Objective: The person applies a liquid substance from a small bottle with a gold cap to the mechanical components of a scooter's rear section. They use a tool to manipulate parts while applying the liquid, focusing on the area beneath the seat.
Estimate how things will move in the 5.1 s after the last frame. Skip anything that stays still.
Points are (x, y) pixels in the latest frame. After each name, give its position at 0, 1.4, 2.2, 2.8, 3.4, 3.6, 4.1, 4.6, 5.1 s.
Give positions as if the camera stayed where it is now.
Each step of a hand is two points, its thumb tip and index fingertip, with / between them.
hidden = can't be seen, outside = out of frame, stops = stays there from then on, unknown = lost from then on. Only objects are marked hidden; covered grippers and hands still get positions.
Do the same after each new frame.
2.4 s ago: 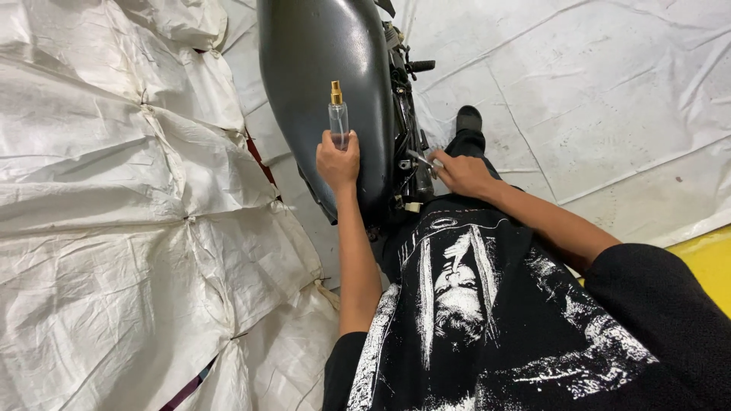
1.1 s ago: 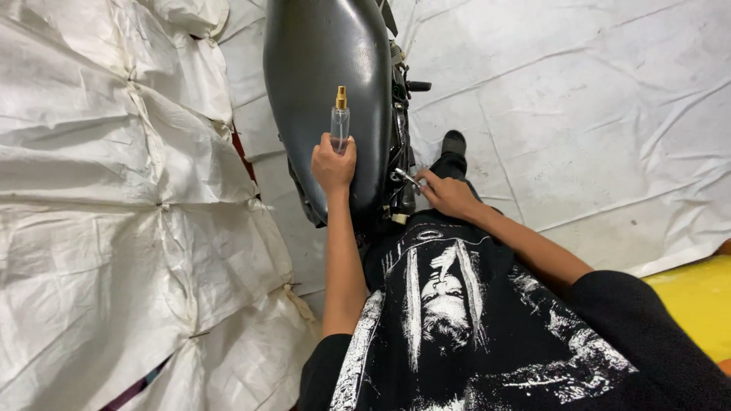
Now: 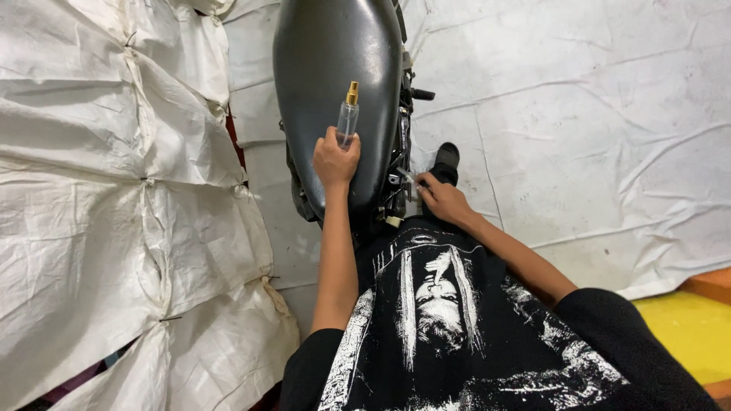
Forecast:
right hand: (419, 191)/(415, 181) (418, 193)/(413, 186) (418, 193)/(413, 189) (421, 189)/(415, 186) (417, 191)/(412, 189) (413, 196)/(408, 195) (415, 197)/(411, 196) (417, 191)/(413, 191) (413, 189)/(407, 190)

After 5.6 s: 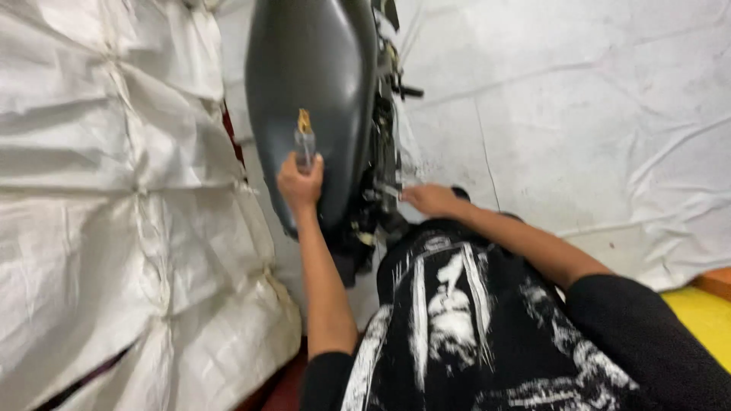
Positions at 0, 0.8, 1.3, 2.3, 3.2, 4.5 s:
clear spray bottle with gold cap: (305, 143) (354, 221) (401, 193) (442, 196) (429, 181) (412, 204)
small gray toothbrush-like tool: (392, 192) (386, 189) (382, 187) (367, 212) (373, 213) (394, 188)
left hand: (323, 157)/(304, 159) (382, 228)/(387, 238) (407, 209)/(394, 205) (381, 225)/(381, 228) (381, 229)/(385, 229) (413, 235)/(399, 205)
right hand: (404, 196)/(406, 200) (382, 233)/(381, 241) (400, 193)/(414, 150) (442, 166)/(435, 149) (416, 189)/(422, 158) (397, 203)/(408, 171)

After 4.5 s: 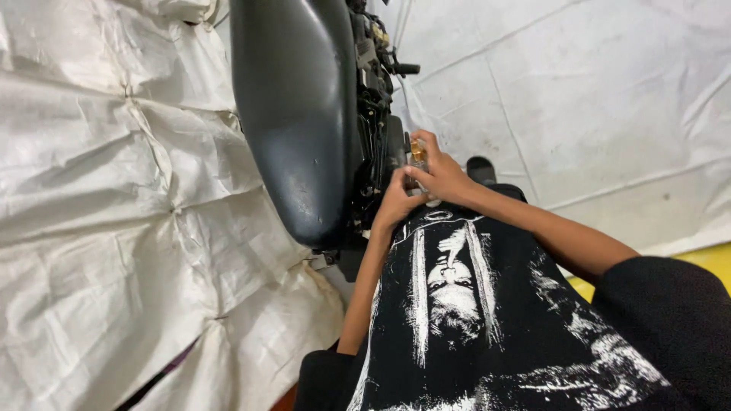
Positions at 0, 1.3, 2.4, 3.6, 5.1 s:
clear spray bottle with gold cap: (420, 169) (289, 160) (282, 158) (286, 161) (290, 163)
small gray toothbrush-like tool: (407, 153) (380, 164) (375, 159) (379, 191) (389, 161)
left hand: (434, 197)/(417, 169) (319, 151)/(307, 156) (299, 153)/(287, 140) (301, 157)/(296, 150) (306, 158)/(298, 146)
right hand: (405, 171)/(410, 136) (394, 178)/(394, 185) (390, 168)/(385, 175) (398, 193)/(403, 202) (405, 167)/(403, 171)

